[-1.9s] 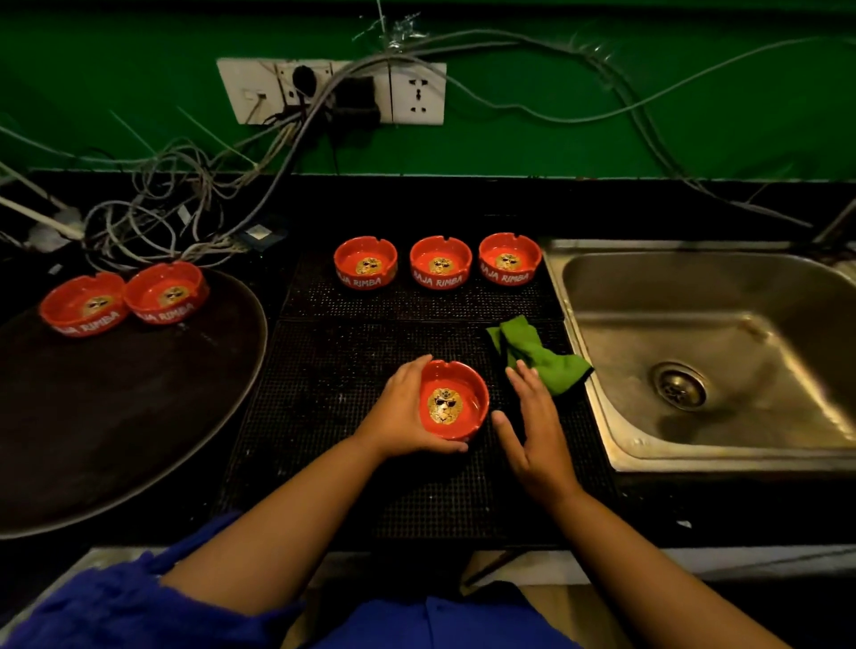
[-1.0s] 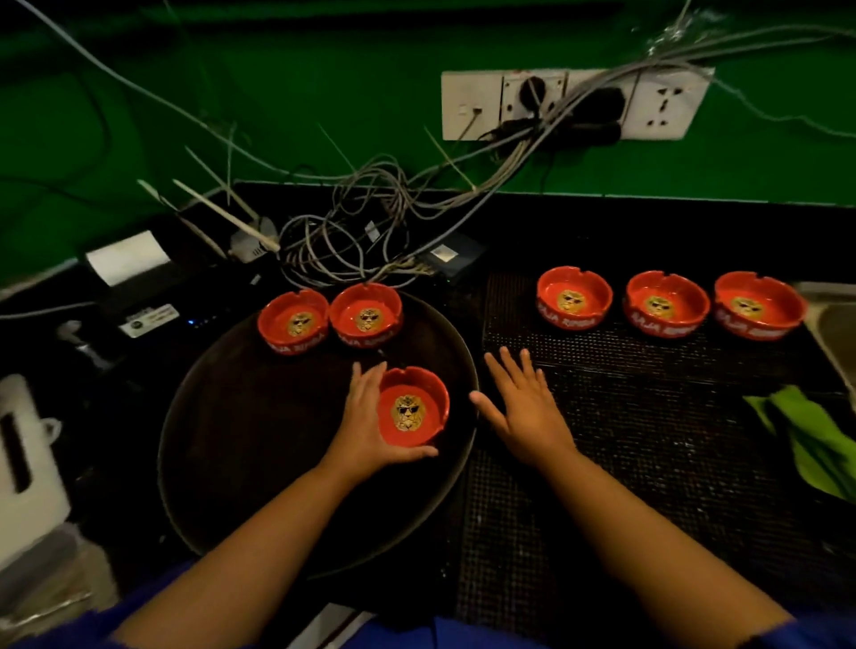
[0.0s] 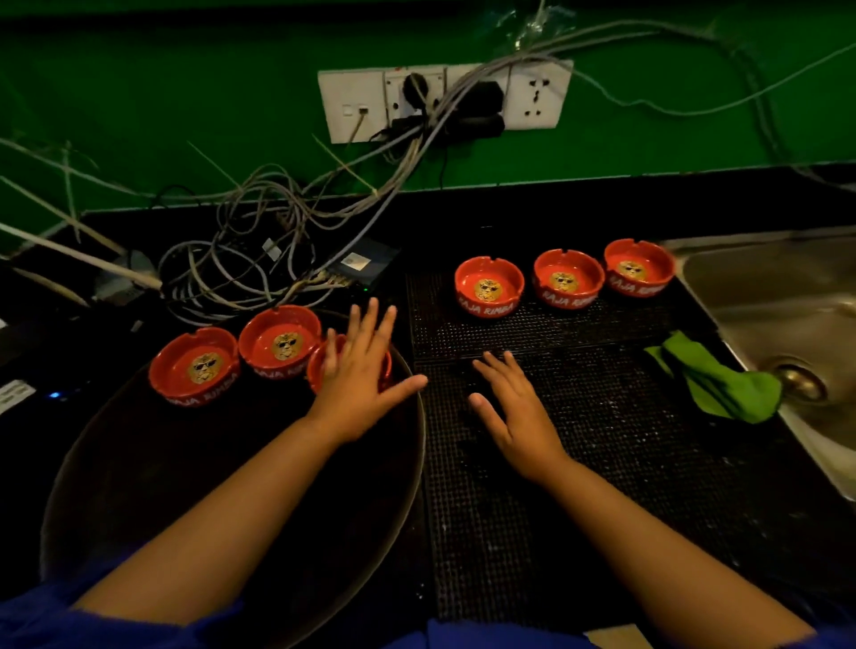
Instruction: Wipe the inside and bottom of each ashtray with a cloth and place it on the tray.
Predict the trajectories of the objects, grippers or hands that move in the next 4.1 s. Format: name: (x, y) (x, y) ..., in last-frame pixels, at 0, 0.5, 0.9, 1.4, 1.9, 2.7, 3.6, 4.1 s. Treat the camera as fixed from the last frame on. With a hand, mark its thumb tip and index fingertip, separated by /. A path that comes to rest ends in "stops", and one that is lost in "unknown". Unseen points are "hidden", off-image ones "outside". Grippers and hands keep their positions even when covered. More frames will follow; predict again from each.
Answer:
red ashtray with lion logo: (638, 268) (638, 268) (633, 264) (651, 274) (766, 316) (649, 404) stops
green cloth: (717, 381) (717, 381) (717, 381) (717, 381) (716, 381) (538, 449) (649, 397) (641, 397)
left hand: (431, 382)/(391, 301) (597, 412)/(542, 357) (597, 412)/(542, 358) (624, 372)/(553, 340) (688, 359)/(657, 342) (551, 406)/(520, 400) (650, 414)/(665, 383) (657, 418)/(658, 384)
right hand: (472, 397)/(473, 359) (662, 307)/(702, 261) (620, 290)/(655, 232) (640, 295)/(670, 245) (748, 343)/(792, 285) (644, 459)/(671, 352) (683, 456)/(670, 374) (687, 452)/(662, 370)

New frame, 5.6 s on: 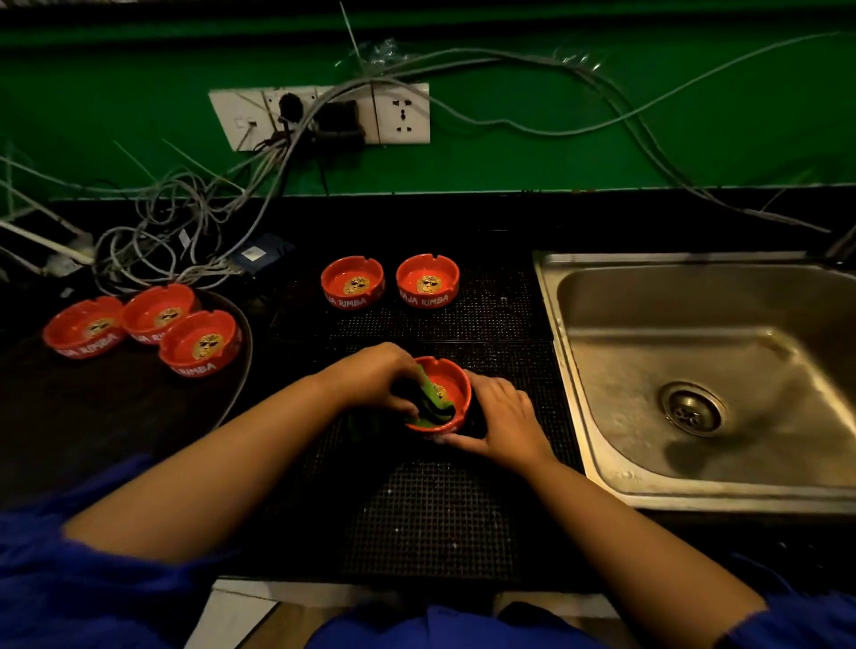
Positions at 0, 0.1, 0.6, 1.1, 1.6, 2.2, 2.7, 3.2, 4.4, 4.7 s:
green cloth: (425, 403) (424, 401) (404, 395) (414, 382) (406, 386) stops
left hand: (418, 406)/(426, 383) (416, 402)/(419, 384) (392, 363)/(394, 346) (440, 407)/(446, 382) (448, 406)/(445, 369) (442, 418)/(455, 395) (458, 436)/(452, 374) (463, 426)/(454, 377) (442, 438)/(446, 395) (423, 429)/(435, 411)
right hand: (435, 437)/(457, 366) (434, 440)/(457, 366) (436, 437)/(457, 366) (438, 436)/(460, 369) (441, 435)/(463, 364) (457, 410)/(459, 356) (461, 399)/(458, 357) (463, 397)/(457, 357) (464, 392)/(456, 357) (466, 391)/(456, 356)

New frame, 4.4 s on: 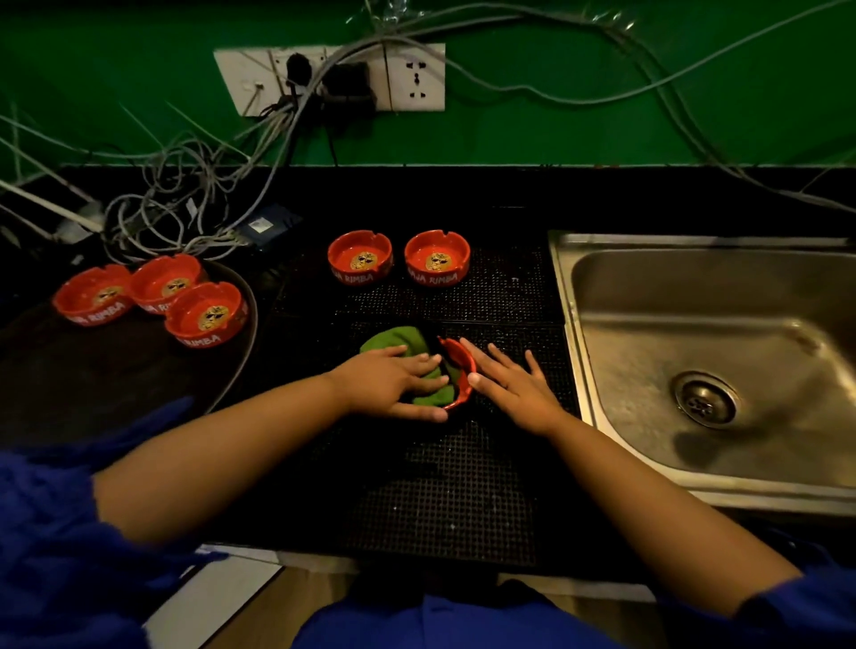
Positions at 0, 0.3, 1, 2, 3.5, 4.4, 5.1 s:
red ashtray with lion logo: (439, 375) (439, 375) (427, 371) (451, 367) (454, 367) (452, 375) (443, 376)
green cloth: (407, 361) (403, 365) (303, 336) (419, 357) (454, 386) (444, 374) (451, 391)
left hand: (443, 421)/(450, 377) (424, 411)/(438, 392) (240, 307)/(269, 303) (472, 390)/(464, 351) (464, 360)/(467, 395) (474, 407)/(474, 380) (462, 387)/(465, 391)
right hand: (468, 374)/(462, 338) (471, 373)/(462, 337) (425, 413)/(427, 316) (489, 366)/(481, 337) (499, 356)/(476, 337) (501, 351)/(467, 359) (503, 362)/(480, 361)

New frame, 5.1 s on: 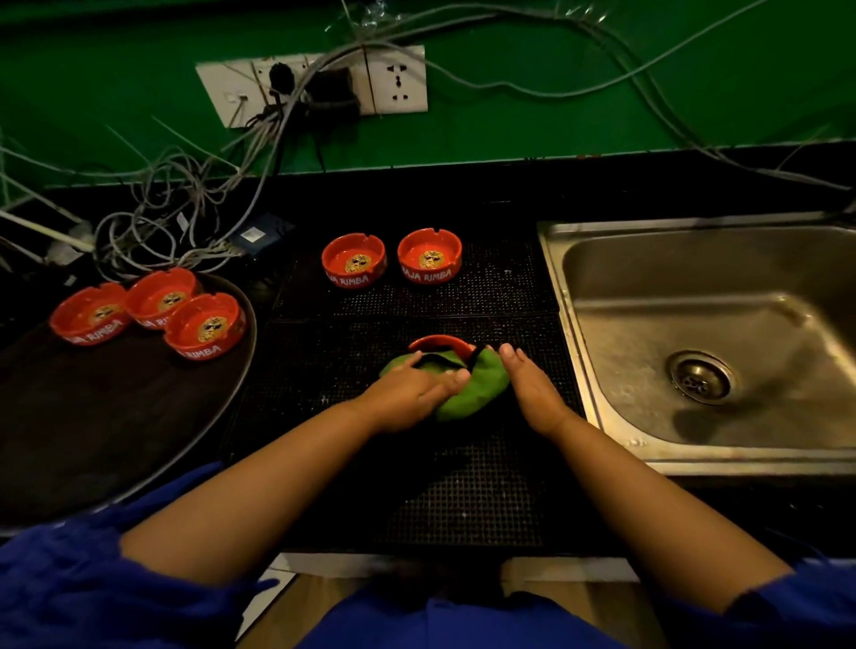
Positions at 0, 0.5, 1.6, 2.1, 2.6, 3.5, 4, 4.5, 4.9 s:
red ashtray with lion logo: (444, 369) (442, 371) (378, 329) (411, 367) (439, 386) (450, 380) stops
green cloth: (453, 383) (446, 387) (294, 373) (308, 367) (396, 354) (408, 377) (419, 371) (412, 383) (412, 385)
left hand: (464, 378)/(467, 383) (462, 434)/(431, 395) (292, 346)/(304, 341) (313, 342)/(319, 325) (414, 358)/(415, 321) (441, 402)/(464, 379) (426, 394)/(450, 372) (446, 396)/(465, 380) (462, 403)/(476, 381)
right hand: (502, 351)/(479, 352) (496, 349)/(467, 347) (352, 345)/(413, 291) (389, 403)/(451, 328) (442, 442)/(488, 337) (459, 425)/(470, 350) stops

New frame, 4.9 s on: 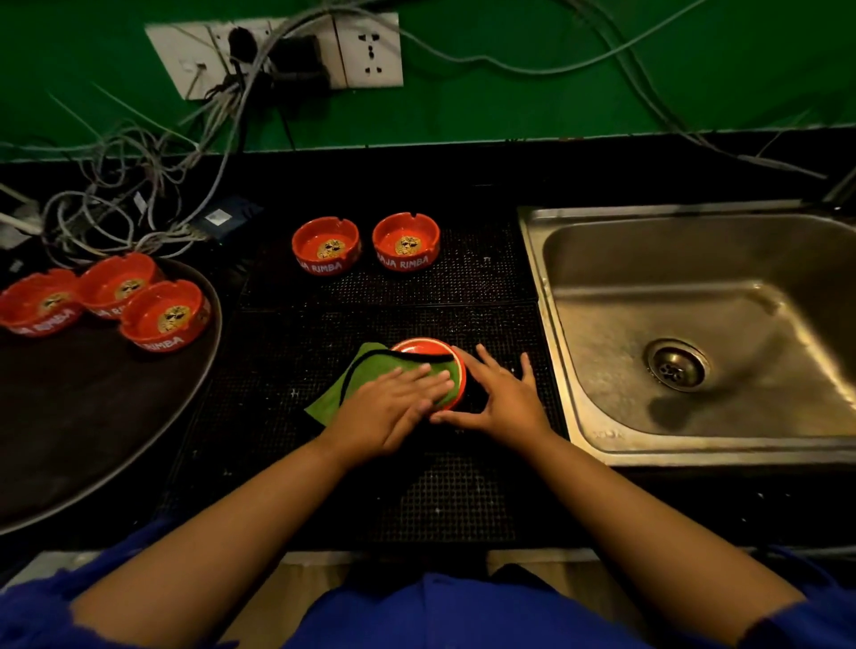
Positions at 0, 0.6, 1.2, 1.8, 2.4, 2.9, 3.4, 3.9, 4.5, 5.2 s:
red ashtray with lion logo: (428, 376) (426, 376) (421, 377) (408, 370) (439, 366) (451, 372) (430, 368) (83, 409) (38, 376) (61, 338)
green cloth: (384, 379) (376, 369) (345, 370) (329, 384) (326, 382) (325, 389) stops
left hand: (434, 398)/(451, 373) (438, 371)/(451, 335) (373, 388)/(381, 372) (340, 384)/(355, 352) (341, 390)/(355, 354) (452, 431)/(434, 300) (446, 420)/(410, 310) (126, 435)/(28, 373) (75, 386)/outside (80, 344)/(16, 293)
right hand: (433, 419)/(447, 342) (433, 417)/(447, 341) (429, 421)/(445, 343) (400, 404)/(398, 320) (428, 414)/(476, 328) (505, 369)/(535, 326) (492, 357)/(519, 314) (117, 362)/(146, 304) (84, 351)/(139, 299) (94, 342)/(141, 301)

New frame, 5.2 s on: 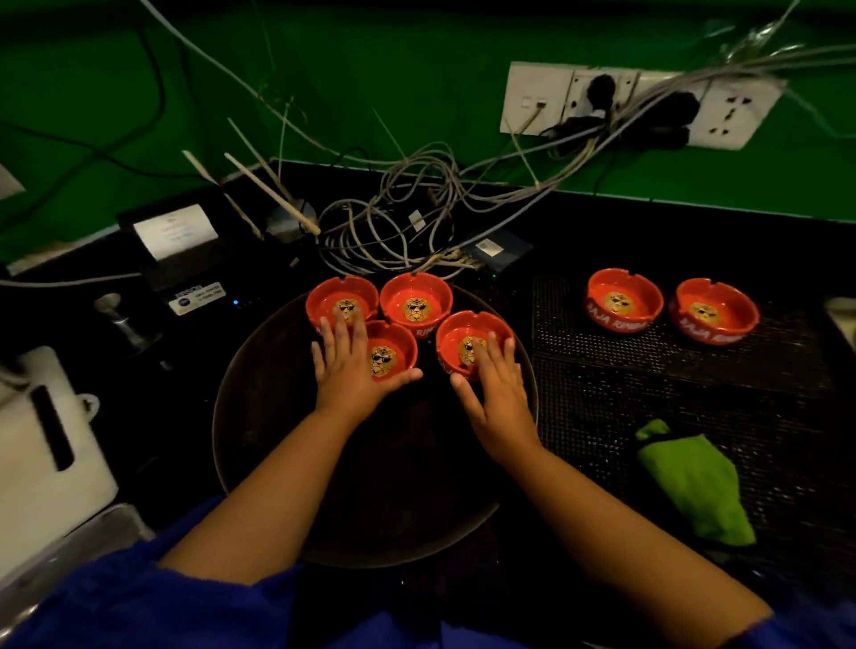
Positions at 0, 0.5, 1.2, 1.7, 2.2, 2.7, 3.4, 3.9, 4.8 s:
red ashtray with lion logo: (714, 310) (714, 310) (699, 308) (811, 458) (834, 480) (845, 484) stops
green cloth: (695, 483) (695, 483) (695, 483) (695, 483) (743, 475) (811, 476) (807, 475) (796, 463) (794, 455)
left hand: (421, 369)/(355, 303) (667, 410)/(650, 355) (643, 407)/(605, 371) (742, 436)/(683, 388) (738, 437)/(718, 420) outside/(855, 448) outside/(854, 474) outside/(838, 465) outside/(842, 457)
right hand: (450, 373)/(473, 333) (736, 362)/(758, 339) (681, 327)/(726, 278) (800, 508)/(820, 404) (853, 548)/outside outside outside outside outside

